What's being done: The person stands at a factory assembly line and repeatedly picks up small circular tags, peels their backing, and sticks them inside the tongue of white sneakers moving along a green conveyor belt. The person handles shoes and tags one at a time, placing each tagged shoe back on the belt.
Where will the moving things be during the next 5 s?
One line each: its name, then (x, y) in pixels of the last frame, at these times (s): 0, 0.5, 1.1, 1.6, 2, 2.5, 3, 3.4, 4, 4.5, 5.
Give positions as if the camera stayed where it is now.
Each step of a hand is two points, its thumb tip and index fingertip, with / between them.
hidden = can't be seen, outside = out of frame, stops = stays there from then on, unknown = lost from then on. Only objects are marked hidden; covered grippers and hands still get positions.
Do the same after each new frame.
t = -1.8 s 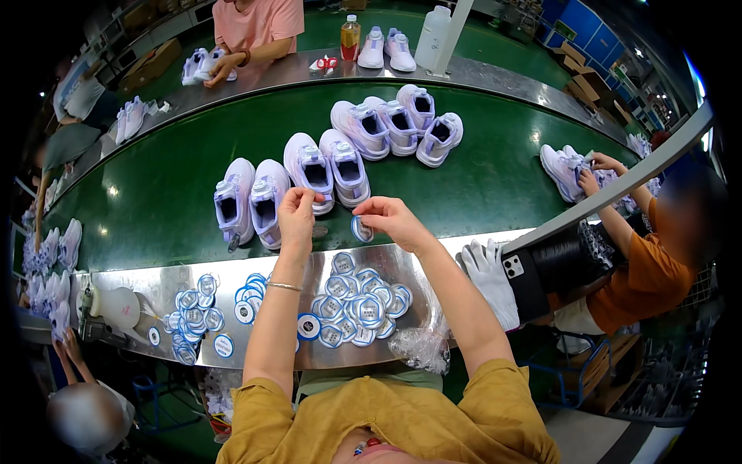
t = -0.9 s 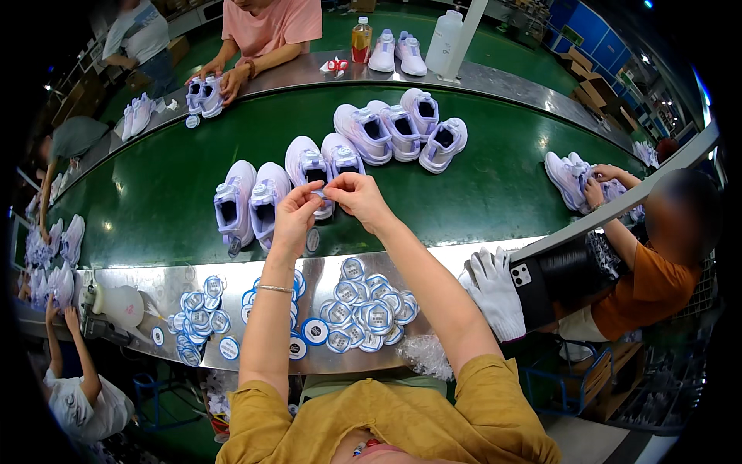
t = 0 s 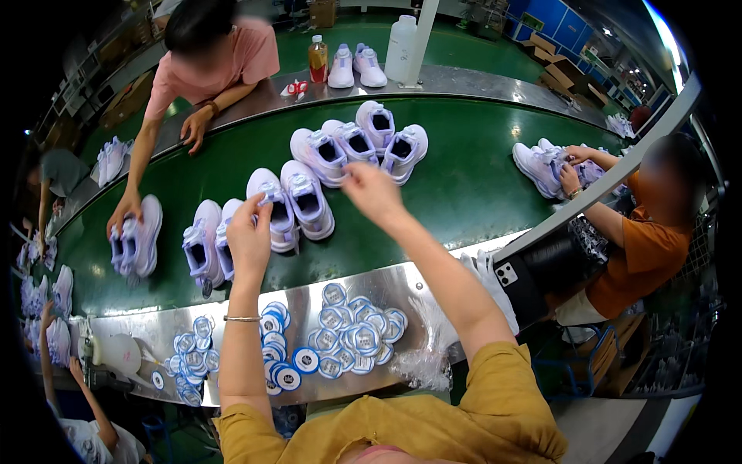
white and lavender sneaker: (320, 157) (309, 151) (384, 194) (358, 205) stops
white and lavender sneaker: (352, 144) (350, 148) (421, 210) (398, 200) stops
white and lavender sneaker: (376, 124) (373, 121) (465, 181) (437, 191) stops
white and lavender sneaker: (403, 153) (413, 137) (494, 190) (465, 205) stops
round blue and silver tag: hidden hidden hidden hidden hidden hidden hidden (398, 265) (369, 245) (374, 247) (379, 250)
left hand: (278, 206)/(273, 196) (352, 165)/(354, 157) (403, 224)/(400, 212) (421, 290)/(423, 286) (367, 238)/(360, 228) (372, 235)/(372, 238) (350, 233)/(351, 234) (361, 232)/(362, 234) (360, 231)/(364, 228) (361, 239)/(360, 219) (356, 241)/(349, 225)
right hand: (344, 187)/(347, 178) (377, 147)/(384, 137) (467, 203)/(469, 199) (425, 286)/(415, 275) (448, 228)/(438, 229) (397, 236)/(397, 236) (390, 244)/(386, 238) (399, 253)/(391, 248) (380, 234)/(379, 234) (366, 238)/(364, 236) (368, 240)/(373, 239)

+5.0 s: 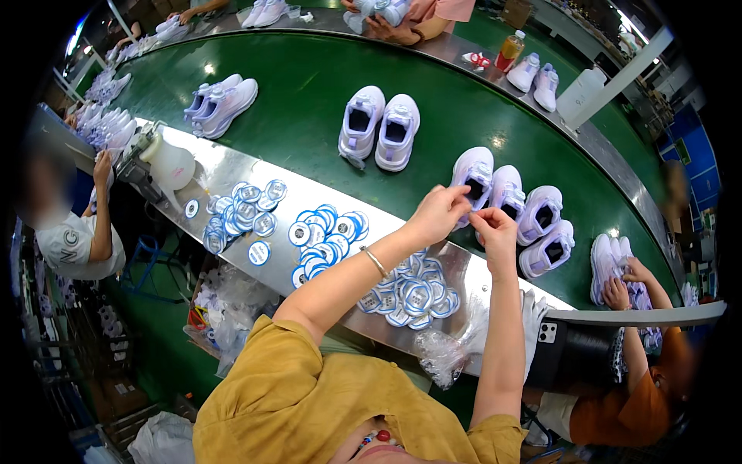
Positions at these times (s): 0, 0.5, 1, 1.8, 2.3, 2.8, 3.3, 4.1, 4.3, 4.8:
white and lavender sneaker: (471, 180) (471, 180) (471, 180) (471, 180) (471, 180) (464, 175) (517, 194) stops
white and lavender sneaker: (504, 194) (504, 194) (504, 194) (504, 194) (504, 194) (501, 189) (550, 211) stops
white and lavender sneaker: (547, 248) (547, 248) (547, 248) (547, 248) (547, 248) (565, 243) (593, 253) stops
round blue and silver tag: (473, 230) (429, 221) stops
round blue and silver tag: (259, 253) (259, 253) (260, 255) hidden hidden hidden hidden (505, 262) (505, 245) (496, 227)
left hand: (463, 208)/(466, 191) (260, 260)/(256, 252) (255, 264)/(250, 260) (246, 259)/(248, 264) (443, 239)/(441, 240) (476, 204)/(487, 194) (501, 223)/(499, 220) (506, 214)/(503, 214) (513, 230)/(510, 229) (510, 218)/(517, 213)
right hand: (472, 216)/(476, 217) (326, 239)/(328, 238) (271, 251)/(268, 246) (260, 256)/(250, 245) (449, 253)/(446, 247) (531, 249)/(527, 250) (519, 246)/(517, 245) (518, 257)/(513, 249) (518, 241)/(516, 236) (522, 226)/(521, 226)

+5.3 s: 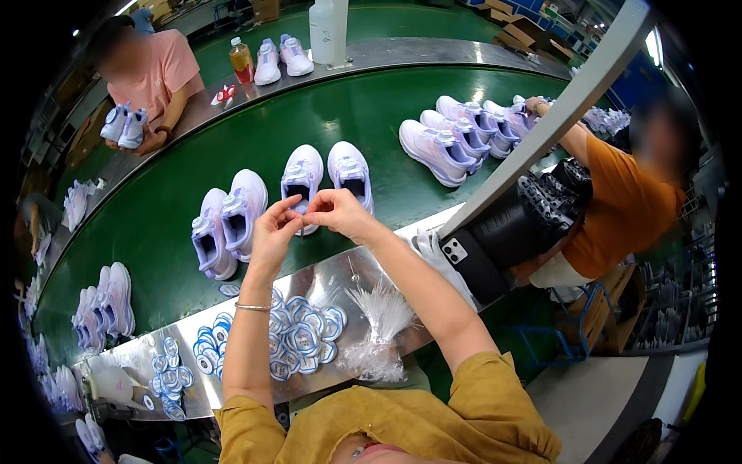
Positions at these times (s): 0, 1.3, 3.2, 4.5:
round blue and silver tag: hidden hidden (289, 332) (275, 343)
left hand: (303, 219)/(301, 198) (371, 321)/(369, 300) (291, 335)/(291, 334) (276, 343)/(281, 338)
right hand: (307, 219)/(311, 217) (355, 252)/(362, 245) (300, 328)/(300, 326) (286, 340)/(293, 339)

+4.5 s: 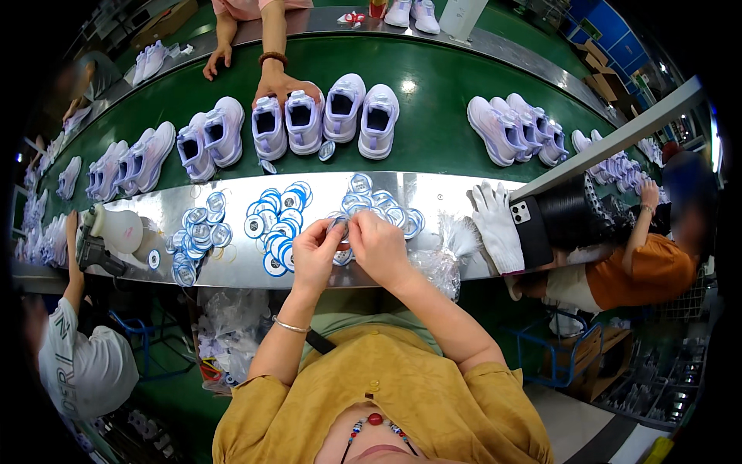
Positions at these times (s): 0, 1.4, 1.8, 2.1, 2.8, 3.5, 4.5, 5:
white and lavender sneaker: (490, 130) (490, 130) (490, 130) (490, 130) (490, 130) (466, 111) (437, 115) (437, 115)
white and lavender sneaker: (511, 126) (511, 126) (511, 126) (511, 126) (511, 126) (492, 126) (465, 124) (465, 124)
round blue and silver tag: (339, 224) (317, 272) (333, 257) (374, 237) (464, 194) (481, 193) hidden hidden
round blue and white tag with black center: hidden (258, 227) (288, 210) (333, 201) hidden hidden hidden hidden
left hand: (340, 224)/(345, 222) (260, 228)/(251, 220) (289, 212)/(286, 210) (331, 202)/(327, 204) (464, 171)/(464, 172) (473, 148)/(470, 143) (414, 155)/(413, 155) (410, 151)/(409, 152)
right hand: (352, 224)/(359, 226) (312, 259)/(320, 261) (314, 223)/(320, 228) (350, 206)/(354, 212) (467, 181)/(461, 180) (482, 187)/(479, 190) (430, 167)/(431, 166) (423, 160)/(423, 160)

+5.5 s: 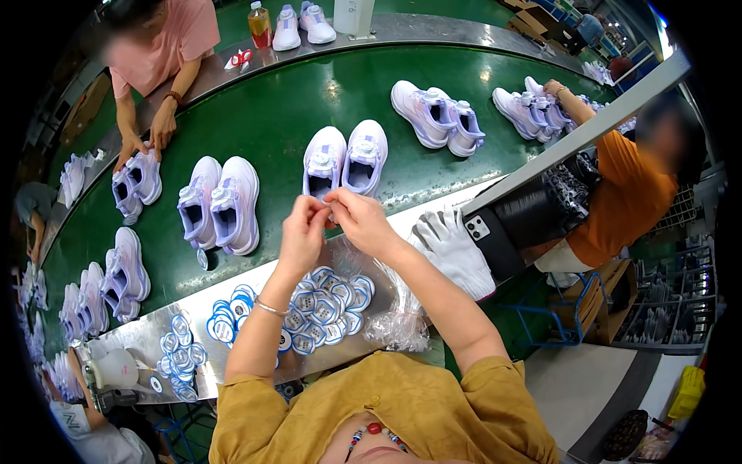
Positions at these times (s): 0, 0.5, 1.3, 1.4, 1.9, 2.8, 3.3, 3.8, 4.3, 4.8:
round blue and silver tag: hidden (319, 230) (310, 228) (308, 230) (299, 229) (275, 229) stops
thin clear plastic fastener: hidden hidden hidden hidden hidden (397, 252) (447, 224) (412, 298) (368, 303) (359, 285)
left hand: (321, 207)/(321, 209) (316, 206)/(313, 207) (305, 218)/(303, 197) (304, 220)/(301, 197) (308, 219)/(305, 202) (411, 309)/(412, 294) (417, 304)/(414, 288) (403, 293)/(415, 291) (383, 313)/(387, 309) (324, 290)/(315, 268)
right hand: (338, 205)/(333, 200) (329, 199)/(328, 200) (307, 214)/(314, 215) (306, 217)/(312, 216) (318, 216)/(320, 214) (405, 258)/(405, 255) (456, 226)/(450, 224) (421, 300)/(415, 296) (378, 305)/(375, 302) (362, 288)/(360, 288)

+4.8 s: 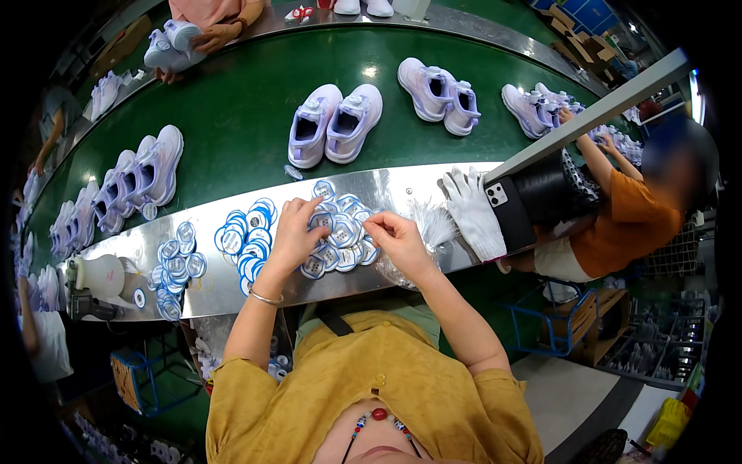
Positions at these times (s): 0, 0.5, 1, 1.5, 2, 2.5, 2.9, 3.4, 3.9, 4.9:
round blue and silver tag: (321, 220) (321, 213) (328, 221) (324, 222) (330, 229) (324, 269) (300, 268) (313, 269) (312, 275) (326, 297)
thin clear plastic fastener: (363, 224) (332, 208) (333, 213) (335, 208) (329, 214) (319, 254) (296, 262) (307, 261) (313, 263) (319, 288)
left hand: (325, 228)/(321, 204) (323, 219)/(320, 226) (328, 218)/(327, 214) (318, 216)/(317, 215) (322, 221)/(324, 217) (311, 257)/(311, 256) (276, 266)/(285, 264) (300, 271)/(305, 264) (304, 275)/(303, 263) (274, 267)/(263, 267)
right hand: (366, 227)/(364, 228) (335, 212)/(337, 212) (337, 215)/(339, 215) (342, 209)/(346, 210) (338, 219)/(340, 217) (326, 256)/(329, 257) (312, 263)/(311, 258) (325, 269)/(314, 261) (334, 270)/(320, 261) (320, 290)/(324, 291)

